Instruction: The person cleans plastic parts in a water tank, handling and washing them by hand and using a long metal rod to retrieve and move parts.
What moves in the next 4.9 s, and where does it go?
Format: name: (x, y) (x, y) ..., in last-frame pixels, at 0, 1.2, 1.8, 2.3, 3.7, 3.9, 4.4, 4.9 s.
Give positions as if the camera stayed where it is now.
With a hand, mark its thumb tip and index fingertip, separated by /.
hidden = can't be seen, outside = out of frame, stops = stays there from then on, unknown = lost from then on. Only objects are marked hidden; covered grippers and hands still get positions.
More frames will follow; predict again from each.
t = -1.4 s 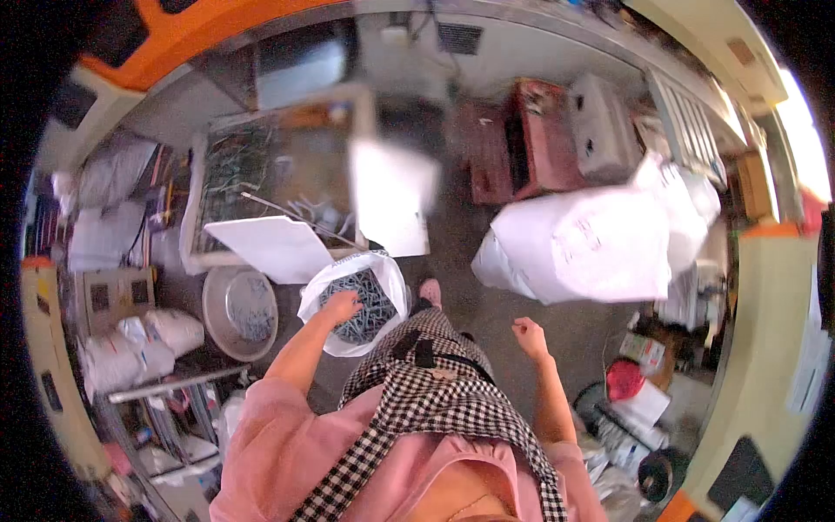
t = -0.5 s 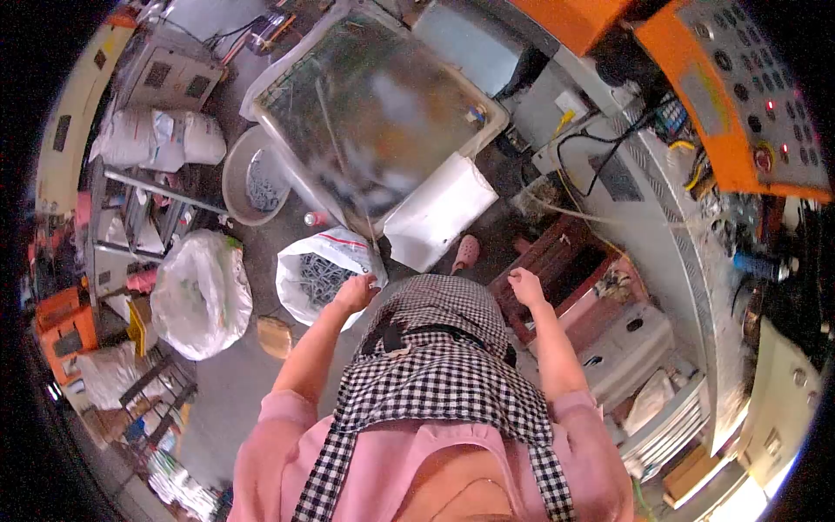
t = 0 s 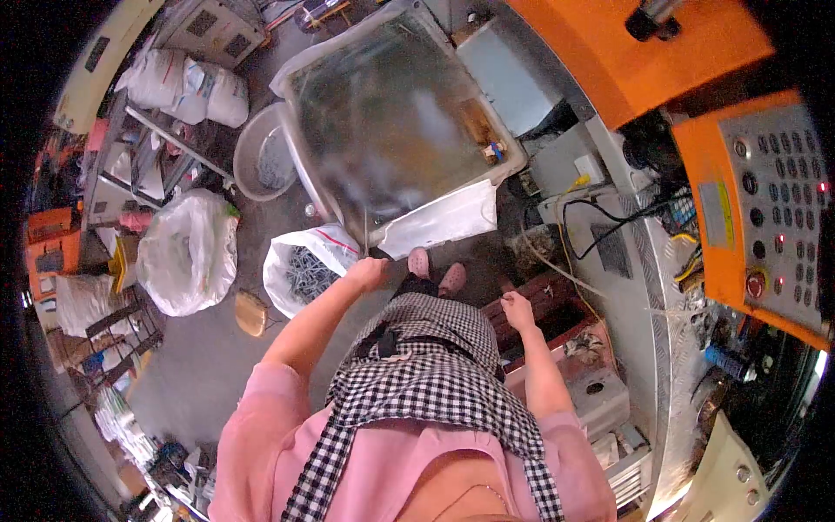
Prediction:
gray plastic spout with handle: hidden (414, 118) (411, 131) (431, 153) (410, 158) (410, 159) (409, 156) (396, 160)
left hand: (387, 279)/(383, 267) (390, 191)/(375, 181) (381, 155)/(371, 146) (397, 154)/(395, 151) (422, 175)/(417, 164) (423, 174)/(416, 164) (421, 178)/(411, 163) (399, 170)/(397, 176)
right hand: (503, 299)/(507, 296) (443, 148)/(444, 136) (424, 136)/(426, 125) (443, 155)/(447, 145) (415, 158)/(422, 158) (415, 159)/(420, 161) (420, 164)/(421, 155) (427, 130)/(435, 115)

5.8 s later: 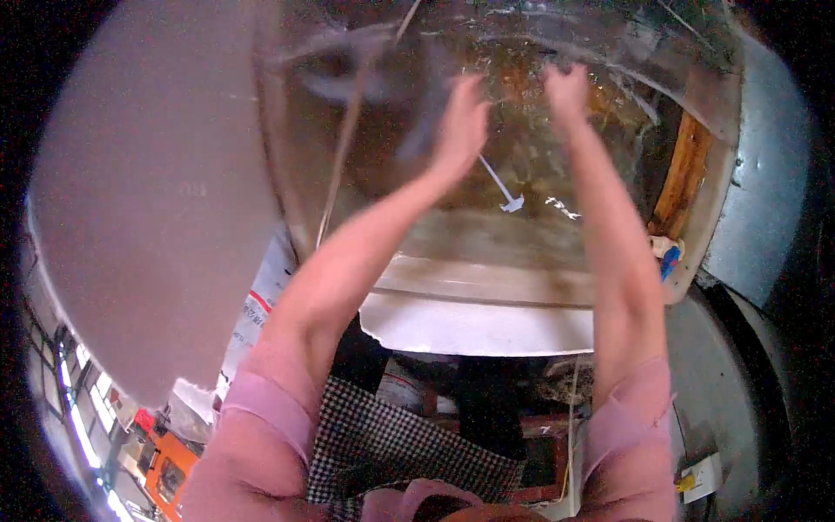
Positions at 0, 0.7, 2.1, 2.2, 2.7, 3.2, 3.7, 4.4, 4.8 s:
long metal rod: (350, 120) (350, 120) (509, 127) (521, 171) (518, 169) (438, 183) (387, 332) (446, 177) (428, 159)
thin gray plastic sprue: (501, 185) (501, 185) (606, 259) (624, 279) (685, 338) (692, 370) (677, 436) (636, 439) (614, 434)
left hand: (492, 104)/(480, 74) (405, 61)/(412, 65) (363, 335)/(354, 329) (359, 369)/(351, 359) (410, 299)/(396, 288) (330, 343)/(323, 327) (316, 457)/(310, 448) (406, 259)/(399, 251) (379, 287)/(368, 266)
right hand: (536, 69)/(551, 65) (537, 98)/(570, 84) (548, 242)/(551, 239) (560, 260)/(562, 257) (598, 289)/(594, 289) (602, 303)/(594, 297) (604, 344)/(605, 333) (582, 354)/(576, 347) (573, 363)/(572, 354)

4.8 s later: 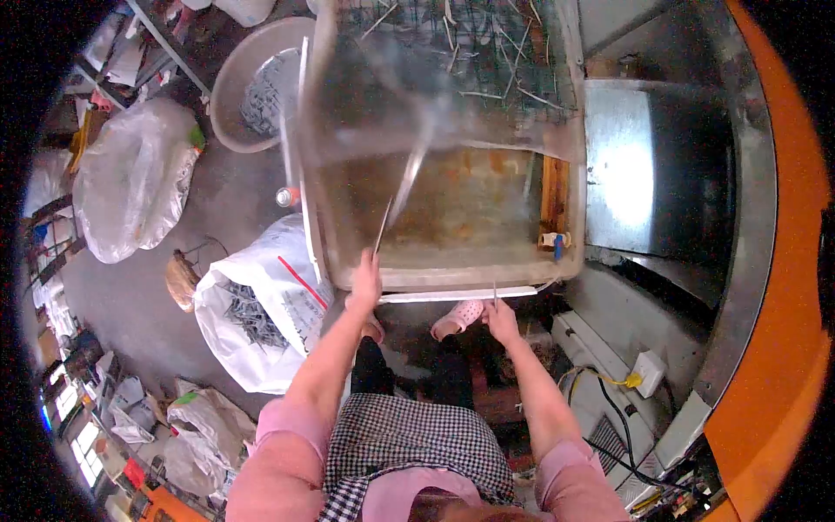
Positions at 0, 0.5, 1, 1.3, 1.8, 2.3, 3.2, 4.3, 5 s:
long metal rod: (395, 205) (390, 194) (357, 229) (376, 211) (380, 205) (358, 261) (384, 219) (365, 213) (372, 209)
thin gray plastic sprue: (496, 298) (492, 293) (500, 294) (517, 269) (504, 283) (500, 297) (494, 292) stops
left hand: (378, 260)/(372, 254) (381, 236)/(378, 234) (353, 298)/(349, 293) (374, 243)/(369, 238) (371, 246)/(364, 234) (343, 337)/(339, 327) (381, 237)/(379, 234) (367, 229)/(361, 224) (375, 225)/(373, 224)
right hand: (488, 303)/(489, 303) (487, 302)/(488, 302) (496, 300)/(497, 300) (509, 287)/(511, 284) (497, 296)/(499, 295) (494, 306)/(496, 304) (490, 302)/(492, 302) (490, 301)/(492, 301) (489, 291)/(490, 291)

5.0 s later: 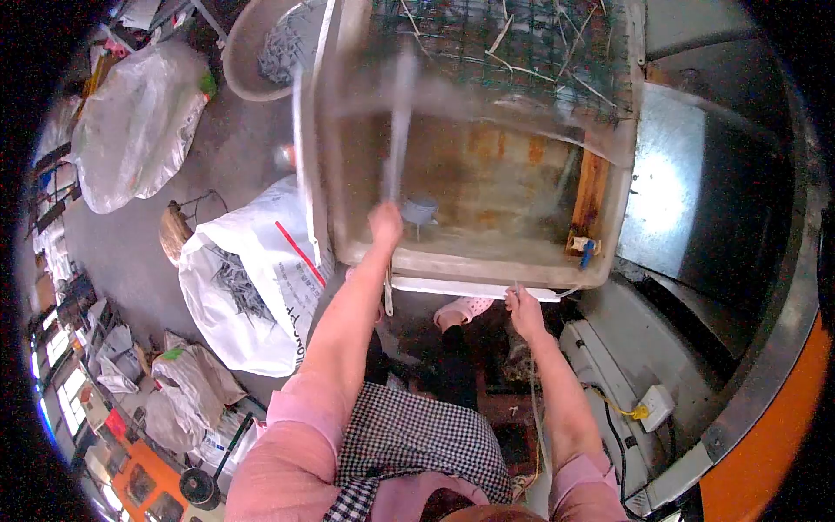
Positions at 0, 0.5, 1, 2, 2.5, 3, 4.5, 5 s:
long metal rod: (393, 180) (397, 166) (382, 221) (388, 157) (375, 183) (372, 169) (371, 165) (374, 160)
thin gray plastic sprue: (517, 288) (516, 286) (514, 287) (514, 282) (509, 271) (507, 269) (500, 267) (497, 267)
left hand: (393, 200)/(392, 198) (400, 168)/(397, 171) (385, 240)/(380, 236) (390, 178)/(383, 173) (379, 215)/(372, 208) (368, 198)/(365, 192) (366, 195)/(362, 185) (376, 180)/(372, 174)
right hand: (511, 294)/(512, 293) (510, 293)/(511, 291) (509, 290)/(512, 287) (506, 286)/(509, 283) (504, 286)/(508, 281) (503, 283)/(506, 279) stops

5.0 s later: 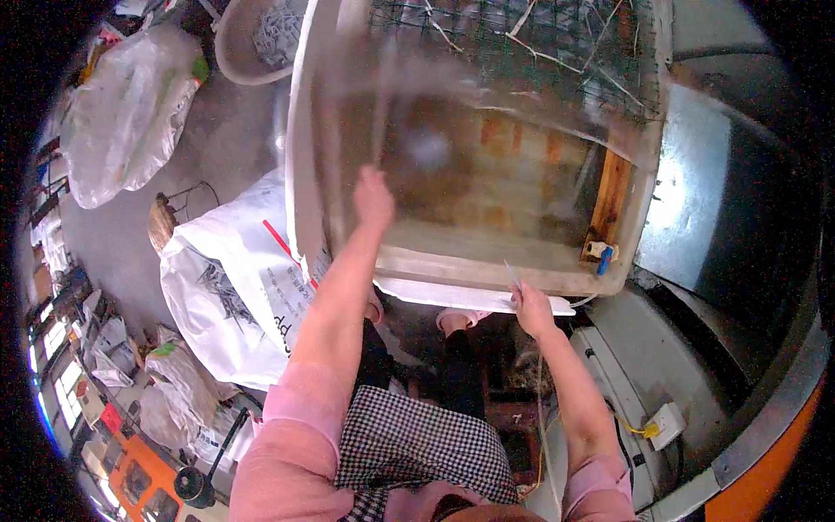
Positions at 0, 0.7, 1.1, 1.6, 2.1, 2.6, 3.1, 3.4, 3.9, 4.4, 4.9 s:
long metal rod: (377, 150) (369, 173) (359, 187) (364, 198) (360, 191) (355, 196) (369, 167) (357, 184) (358, 172) (351, 146) (379, 161)
left hand: (379, 173)/(375, 166) (355, 228)/(349, 214) (322, 320)/(315, 304) (348, 288)/(341, 274) (354, 246)/(346, 235) (345, 256)/(339, 245) (361, 211)/(354, 201) (356, 233)/(351, 226) (360, 205)/(355, 194) (348, 186)/(342, 180) (374, 191)/(367, 182)

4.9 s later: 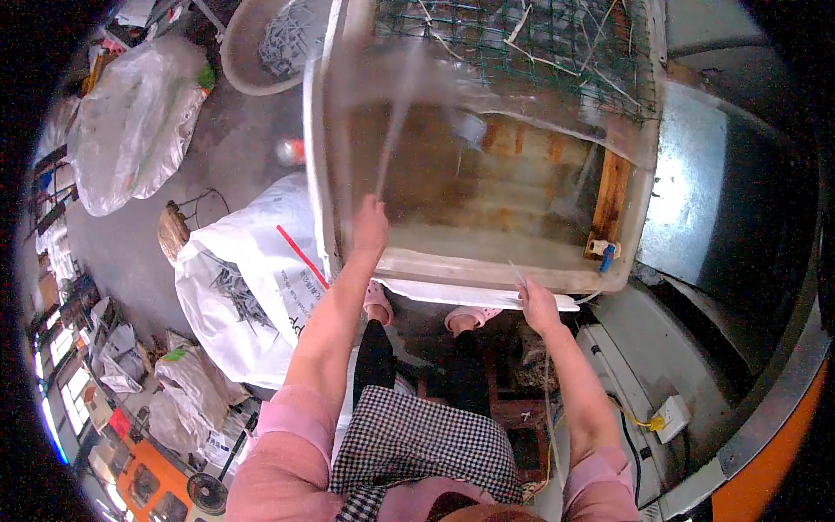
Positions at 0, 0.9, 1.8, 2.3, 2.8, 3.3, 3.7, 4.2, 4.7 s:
long metal rod: (385, 167) (400, 176) (398, 203) (371, 238) (367, 236) (388, 212) stops
gray plastic spout with handle: (470, 128) (470, 128) (470, 128) (470, 128) (470, 128) (470, 167) (491, 195) (500, 204) (484, 209)
thin gray plastic sprue: (517, 274) (523, 274) (522, 266) (483, 217) (485, 188) (488, 159) (500, 195) (509, 199) (516, 202)
left hand: (381, 195)/(374, 187) (399, 205)/(394, 201) (362, 310)/(357, 297) (354, 310)/(349, 309) (359, 305)/(348, 293) (460, 227)/(456, 201) (483, 234)/(481, 209) (486, 222)/(485, 216) (461, 214)/(459, 211)
right hand: (521, 288)/(525, 285) (526, 289)/(529, 280) (526, 282)/(529, 277) (480, 240)/(484, 240) (489, 158)/(505, 137) (474, 171)/(489, 170) (486, 207)/(497, 210) (492, 207)/(507, 211) (491, 215)/(490, 217)

